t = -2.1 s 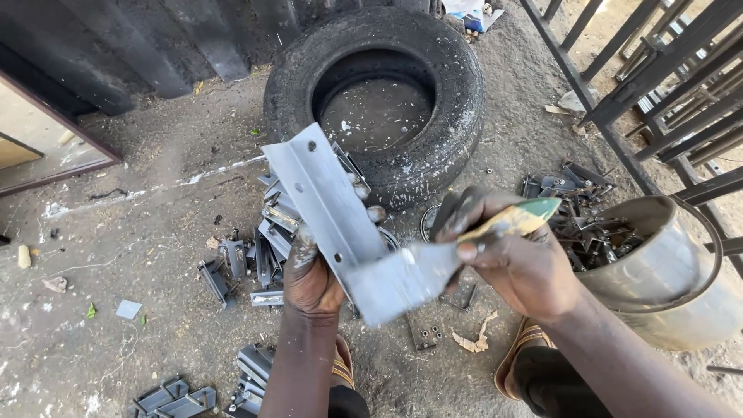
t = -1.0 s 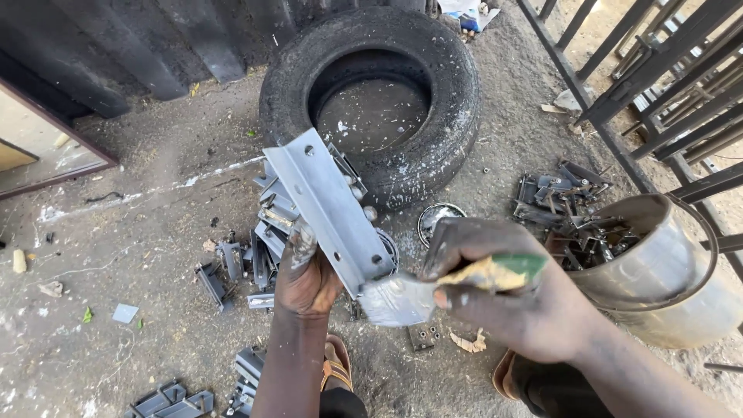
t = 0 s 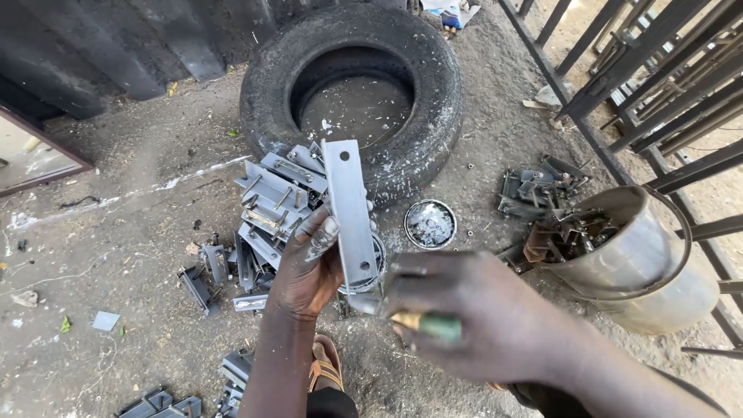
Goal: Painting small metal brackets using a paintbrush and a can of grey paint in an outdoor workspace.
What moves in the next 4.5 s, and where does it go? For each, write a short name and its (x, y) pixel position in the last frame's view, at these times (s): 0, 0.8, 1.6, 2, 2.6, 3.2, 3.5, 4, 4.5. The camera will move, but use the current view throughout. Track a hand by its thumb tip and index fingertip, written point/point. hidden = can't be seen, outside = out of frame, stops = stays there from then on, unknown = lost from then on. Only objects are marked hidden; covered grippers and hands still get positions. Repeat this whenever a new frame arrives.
paintbrush with green-tipped handle: (401, 316) (412, 268) (404, 238) (395, 280) (410, 271) (474, 174) (429, 231) (467, 228) (445, 306)
grey painted angle bracket: (351, 215) (301, 206) (309, 214) (307, 216) (294, 210) (396, 233) (367, 219) (379, 235) (386, 256)
left hand: (336, 230)/(346, 201) (283, 232)/(314, 189) (285, 240)/(331, 198) (284, 244)/(331, 186) (277, 237)/(309, 185) (377, 247)/(388, 220) (354, 228)/(363, 212) (384, 241)/(383, 228) (404, 254)/(385, 236)
right hand: (416, 316)/(368, 300) (408, 295)/(401, 271) (414, 252)/(416, 232) (397, 287)/(389, 275) (403, 277)/(401, 266) (464, 182)/(464, 169) (430, 244)/(416, 234) (463, 228)/(461, 223) (443, 298)/(437, 295)

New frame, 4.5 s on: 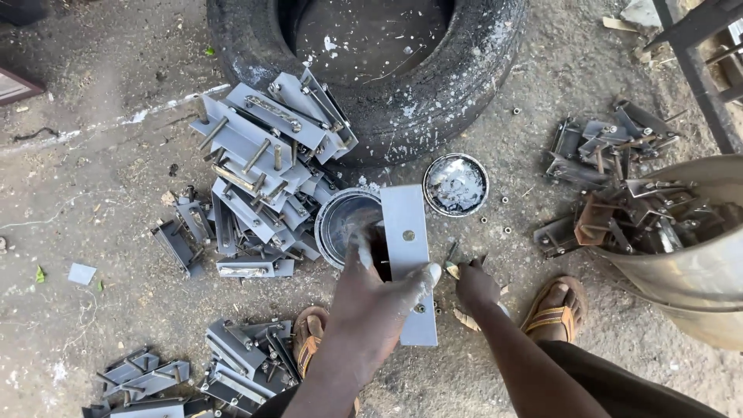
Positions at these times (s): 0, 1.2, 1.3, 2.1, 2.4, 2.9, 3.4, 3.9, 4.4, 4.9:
paintbrush with green-tipped handle: (467, 284) (627, 271) (611, 272) (568, 285) (541, 299) (520, 285) (515, 278) (484, 262) (472, 256) (531, 314)
grey painted angle bracket: (409, 265) (394, 245) (391, 251) (403, 261) (401, 272) (407, 267) (394, 244) (336, 255) (321, 254) (392, 261)
metal strip with two bolts: (464, 261) hidden hidden hidden outside (418, 394) (398, 366) (292, 305) hidden hidden
metal strip with two bolts: (413, 321) (413, 321) (413, 321) (413, 321) (413, 321) (413, 321) (413, 321) (413, 321) (445, 250) (424, 305)
left hand: (438, 270)/(408, 231) (428, 237)/(387, 214) (428, 239)/(391, 220) (389, 233)/(394, 229) (386, 233)/(394, 233) (389, 241)/(393, 209) (356, 225)/(363, 219) (294, 214)/(328, 206) (244, 225)/(310, 194) (347, 223)/(388, 225)
right hand: (466, 276)/(459, 271) (564, 206)/(546, 177) (547, 214)/(527, 188) (496, 232)/(477, 216) (460, 255)/(454, 240) (448, 247)/(444, 233) (443, 237)/(434, 224) (430, 285)/(436, 277) (452, 239)/(453, 238) (468, 261)/(467, 258)

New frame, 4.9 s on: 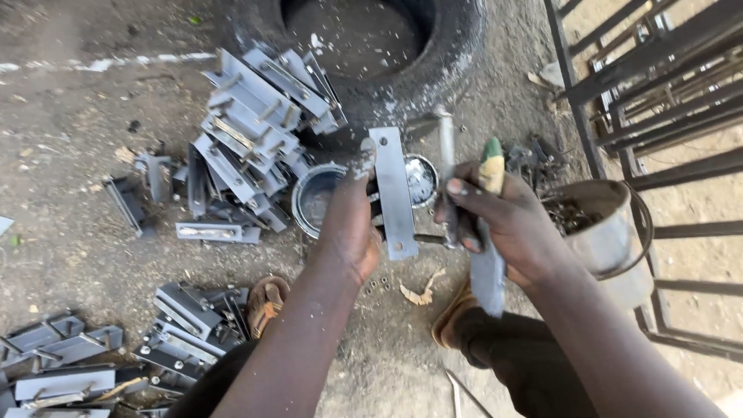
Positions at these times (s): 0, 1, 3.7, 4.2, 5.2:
paintbrush with green-tipped handle: (489, 226) (462, 238) (232, 224) (452, 269) (681, 305)
metal strip with two bolts: (447, 180) (405, 198) hidden hidden hidden
bunch of unpainted metal brackets: (567, 215) (567, 215) (567, 215) (567, 215) (545, 220)
left hand: (370, 155)/(388, 172) (401, 159)/(408, 172) (399, 297)/(371, 268) (426, 236)/(403, 220) (572, 245)/(555, 233)
right hand: (452, 189)/(449, 192) (411, 207)/(419, 197) (214, 209)/(218, 191) (440, 242)/(453, 249) (701, 270)/(685, 277)

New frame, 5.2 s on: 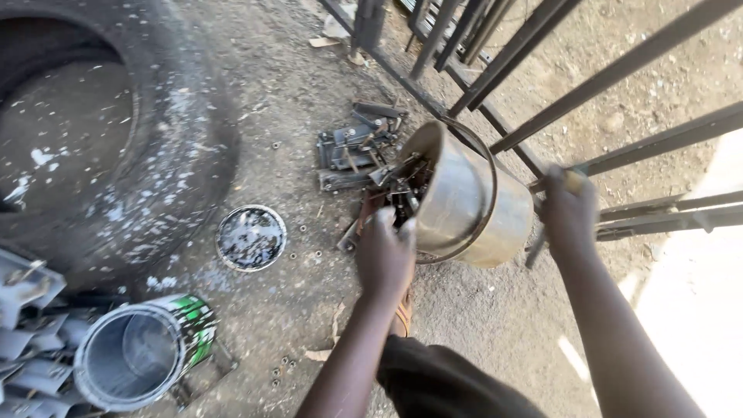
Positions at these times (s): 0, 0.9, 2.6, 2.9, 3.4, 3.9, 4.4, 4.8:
paintbrush with green-tipped handle: (557, 215) (594, 137) hidden (178, 411) outside outside (187, 414) (165, 408)
metal bucket with wire handle: (464, 195) (439, 186) (554, 332) (538, 359) stops
bunch of unpainted metal brackets: (406, 186) hidden (346, 214) stops
dark unpainted angle bracket: hidden hidden (306, 297) outside outside outside outside outside
left hand: (416, 224)/(398, 217) (310, 180)/(320, 181) (291, 281)/(293, 263) (119, 395)/(133, 366) (94, 391)/(118, 367) outside/(58, 397) outside/(118, 390) outside/(102, 399)
right hand: (556, 166)/(546, 181) (560, 112)/(574, 144) (539, 236)/(531, 222) outside/(168, 388) outside outside outside/(115, 364) outside/(96, 374)

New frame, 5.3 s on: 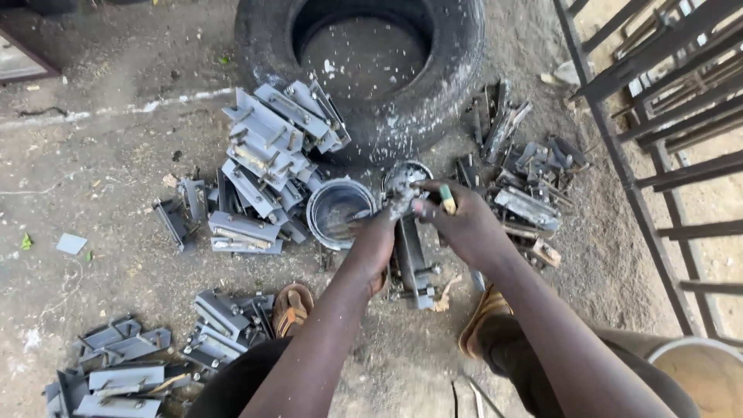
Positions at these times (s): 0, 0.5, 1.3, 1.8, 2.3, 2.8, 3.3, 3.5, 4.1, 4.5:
paintbrush with green-tipped handle: (462, 236) (455, 235) (476, 224) (475, 219) (458, 228) (465, 224) (457, 225) (457, 223) (461, 223) (467, 248)
dark unpainted angle bracket: (410, 250) (407, 244) (400, 248) (402, 245) (403, 235) (415, 247) (409, 240) (409, 238) (395, 228) (372, 217)
left hand: (405, 184)/(409, 206) (399, 182)/(404, 206) (415, 202)/(409, 229) (408, 194)/(406, 211) (408, 192)/(411, 214) (429, 192)/(421, 214) (416, 191)/(414, 211) (421, 188)/(418, 208) (387, 171)/(394, 200) (353, 166)/(365, 193)
right hand: (421, 206)/(421, 187) (423, 206)/(415, 197) (446, 217)/(430, 209) (444, 195)/(432, 184) (432, 186)/(423, 172) (439, 180)/(437, 184) (433, 185)/(432, 181) (435, 175)/(436, 183) (442, 187)/(431, 177) (413, 225)/(415, 210)

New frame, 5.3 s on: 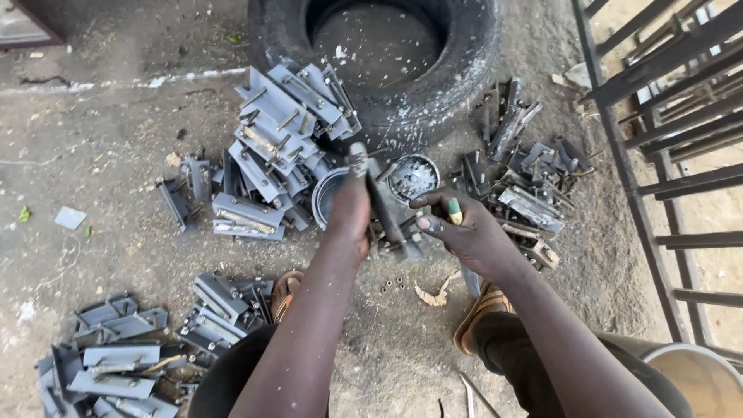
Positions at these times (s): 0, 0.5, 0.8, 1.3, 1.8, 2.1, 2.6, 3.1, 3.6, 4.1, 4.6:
paintbrush with green-tipped handle: (464, 246) (454, 251) (448, 268) (419, 266) (461, 281) (459, 281) (444, 288) (428, 291) (418, 285) (414, 274) (428, 274)
dark unpainted angle bracket: (387, 211) (394, 222) (387, 239) (382, 219) (450, 237) (436, 236) (424, 221) (416, 213) (410, 225) (424, 203) (492, 241)
dark metal strip with two bolts: hidden hidden hidden (407, 252) (447, 253) (450, 248) (447, 242) (447, 241) (415, 242) (447, 225) (463, 214)
left hand: (370, 154)/(382, 180) (398, 164)/(394, 195) (416, 200)/(384, 214) (399, 193)/(368, 203) (400, 219)/(388, 207) (439, 236)/(421, 240) (427, 220)/(414, 208) (416, 206)/(413, 214) (404, 223)/(395, 231) (411, 204)/(415, 198) (433, 246)/(444, 225)
right hand: (416, 217)/(411, 197) (432, 203)/(423, 220) (428, 235)/(424, 239) (400, 233)/(395, 241) (441, 242)/(444, 248) (440, 242)/(438, 247) (442, 237)/(442, 243) (451, 239)/(441, 257) (407, 253)/(407, 269) (444, 219)/(427, 233) (472, 208)/(453, 201)

